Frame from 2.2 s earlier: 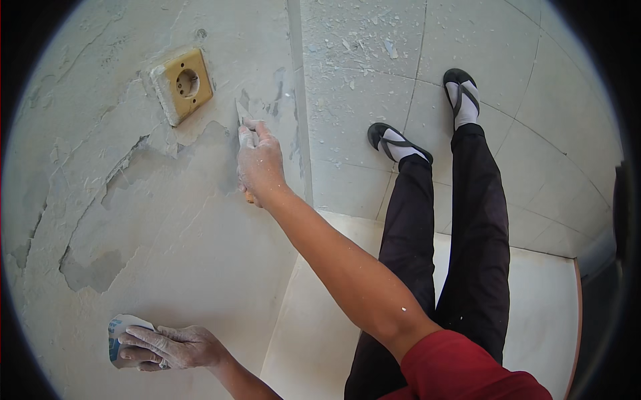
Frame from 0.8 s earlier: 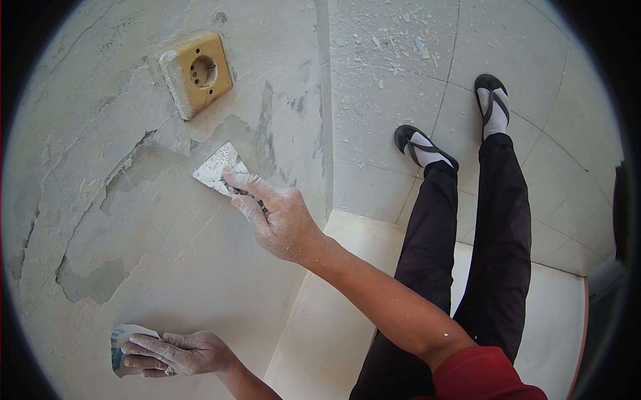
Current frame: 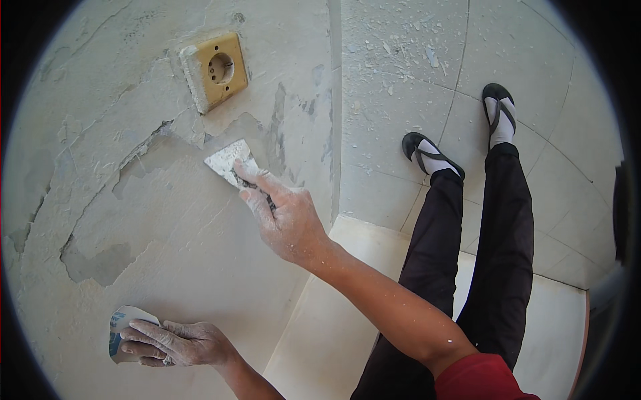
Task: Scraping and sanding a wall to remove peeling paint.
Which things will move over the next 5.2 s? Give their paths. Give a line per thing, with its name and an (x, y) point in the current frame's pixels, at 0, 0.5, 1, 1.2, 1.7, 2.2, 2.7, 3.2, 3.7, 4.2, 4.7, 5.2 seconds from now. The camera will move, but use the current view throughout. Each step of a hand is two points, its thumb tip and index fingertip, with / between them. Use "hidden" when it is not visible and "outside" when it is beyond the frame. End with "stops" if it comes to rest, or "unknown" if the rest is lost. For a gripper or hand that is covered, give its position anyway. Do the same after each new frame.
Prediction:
metal putty knife: (240, 173) (209, 181) (196, 182) (188, 202) (161, 195) (137, 158) (612, 170) hidden hidden hidden hidden hidden
sandpaper sheet with blue print: (130, 332) (134, 329) (132, 330) (135, 327) (145, 321) (168, 298) (266, 293) (337, 292) (429, 287) (466, 294) (476, 301) (549, 295)
left hand: (156, 328)/(127, 322) (164, 324)/(133, 318) (163, 323)/(131, 318) (165, 322)/(134, 317) (172, 315)/(143, 309) (193, 314)/(169, 294) (277, 313)/(270, 296) (330, 294)/(337, 287) (407, 290)/(414, 278) (462, 295)/(465, 292) (468, 301)/(471, 298) (539, 300)/(542, 292)
right hand: (242, 188)/(234, 157) (216, 212)/(210, 175) (205, 220)/(198, 181) (194, 221)/(188, 179) (175, 239)/(159, 192) (148, 192)/(153, 146) unknown

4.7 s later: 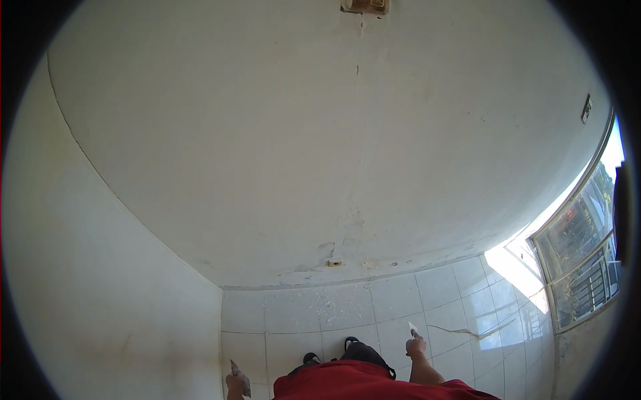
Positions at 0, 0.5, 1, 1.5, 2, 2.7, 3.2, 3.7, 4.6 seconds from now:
metal putty knife: (414, 331) (424, 302) (433, 303) (434, 311) (427, 317) (434, 306) (439, 266) (406, 224) (389, 274)
sandpaper sheet with blue print: (240, 377) outside outside outside outside outside outside (330, 397) outside
left hand: (239, 372)/(240, 374) outside outside outside outside outside outside (327, 397)/(327, 398) outside
right hand: (411, 341)/(413, 330) (423, 307)/(424, 300) (432, 305)/(429, 299) (432, 311)/(431, 309) (428, 321)/(428, 313) (435, 310)/(433, 307) (442, 270)/(442, 264) (419, 237)/(406, 221) (397, 287)/(390, 272)

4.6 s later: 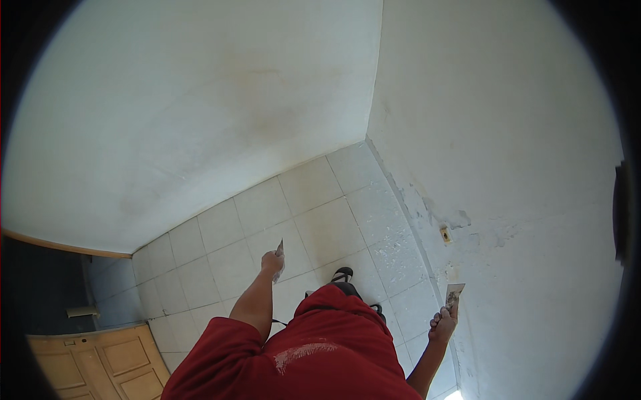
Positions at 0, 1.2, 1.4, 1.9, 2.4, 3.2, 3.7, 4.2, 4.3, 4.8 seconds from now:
metal putty knife: (454, 297) (434, 334) (426, 341) (400, 358) (396, 369) (387, 362) (361, 369) (381, 374) (378, 373) (412, 351)
sandpaper sheet with blue print: (279, 258) (334, 196) (427, 137) hidden (600, 179) (546, 180) (597, 104) (390, 184) (380, 157) (560, 68)
left hand: (283, 255)/(280, 256) (339, 201)/(337, 202) (428, 144)/(427, 128) unknown
right hand: (442, 309)/(455, 297) (423, 338)/(428, 334) (421, 340)/(421, 338) (392, 353)/(398, 351) (389, 366)/(395, 366) (376, 363)/(382, 362) (352, 368)/(359, 367) (369, 372)/(378, 372) (368, 371)/(377, 372) (398, 354)/(407, 353)

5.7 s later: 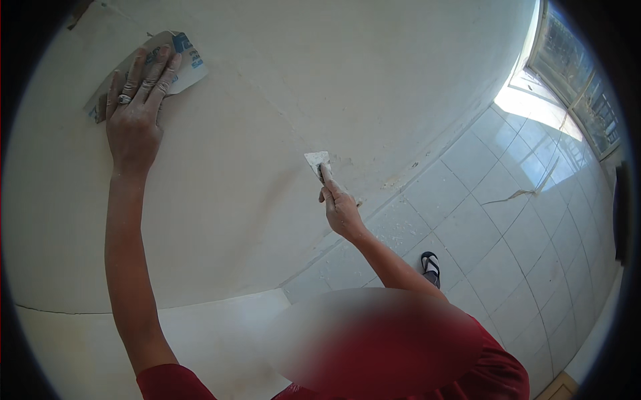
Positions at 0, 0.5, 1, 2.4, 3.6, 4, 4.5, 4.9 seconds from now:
metal putty knife: (320, 168) (300, 150) (297, 144) (296, 135) (315, 137) (326, 133) (316, 136) (334, 125)
sandpaper sheet with blue print: (148, 76) (207, 80) (238, 85) (255, 70) (267, 94) stops
left hand: (152, 88)/(177, 55) (216, 97)/(247, 78) (249, 96)/(275, 80) (266, 81)/(287, 69) (279, 106)/(299, 91) stops
right hand: (325, 188)/(327, 162) (292, 170)/(302, 149) (294, 160)/(304, 138) (292, 152)/(300, 136) (307, 154)/(317, 139) (315, 149)/(324, 137) (310, 151)/(319, 135) (322, 141)/(332, 130)

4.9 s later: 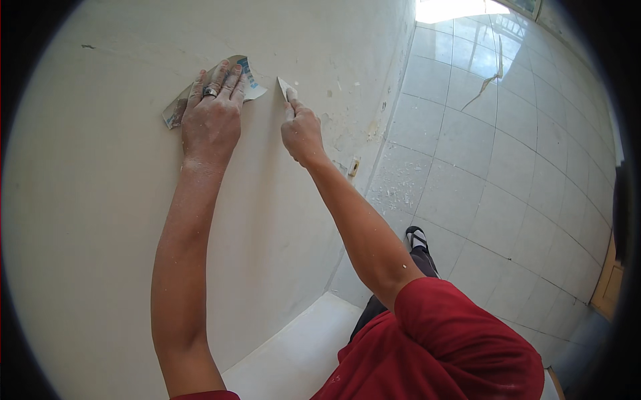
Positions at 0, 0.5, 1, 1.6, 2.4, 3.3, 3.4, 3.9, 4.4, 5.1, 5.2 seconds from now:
metal putty knife: (288, 94) (265, 127) (275, 80) (267, 123) (276, 139) (306, 118) (288, 139) (289, 135) (288, 133) (271, 141) (299, 110)
sandpaper sheet with blue print: (214, 90) (197, 82) (177, 69) (178, 71) (224, 87) (201, 75) (201, 76) (206, 73) (206, 75) (206, 77) (213, 69)
left hand: (228, 99)/(238, 77) (208, 86)/(217, 61) (190, 70)/(202, 47) (189, 74)/(203, 50) (237, 97)/(250, 73) (211, 79)/(227, 54) (213, 80)/(228, 55) (217, 77)/(230, 55) unknown
right hand: (286, 113)/(289, 101) (271, 132)/(272, 113) (272, 105)/(274, 85) (272, 131)/(271, 111) (284, 143)/(283, 128) (302, 133)/(303, 125) (294, 145)/(295, 134) (286, 153)/(288, 137) (287, 143)/(290, 122) (275, 152)/(276, 131) (290, 130)/(293, 115)

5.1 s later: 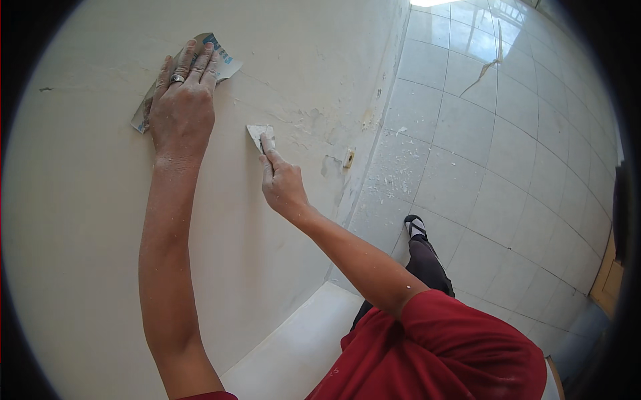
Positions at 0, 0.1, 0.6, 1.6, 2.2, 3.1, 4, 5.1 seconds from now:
metal putty knife: (262, 141) (292, 105) (260, 110) (280, 43) (283, 94) (270, 143) (251, 161) (282, 136)
sandpaper sheet with blue print: (186, 80) (194, 70) (139, 79) (152, 72) (189, 67) (167, 70) (154, 79) (152, 82)
left hand: (207, 76)/(216, 51) (209, 72)/(217, 48) (152, 74)/(165, 46) (170, 71)/(181, 41) (205, 67)/(215, 41) (181, 70)/(195, 42) (172, 77)/(185, 47) (176, 77)/(190, 46)
right hand: (267, 153)/(268, 130) (282, 128)/(286, 110) (261, 140)/(261, 116) (277, 63)/(279, 54) (285, 111)/(285, 96) (274, 142)/(276, 121) (257, 171)/(260, 149) (282, 153)/(284, 138)

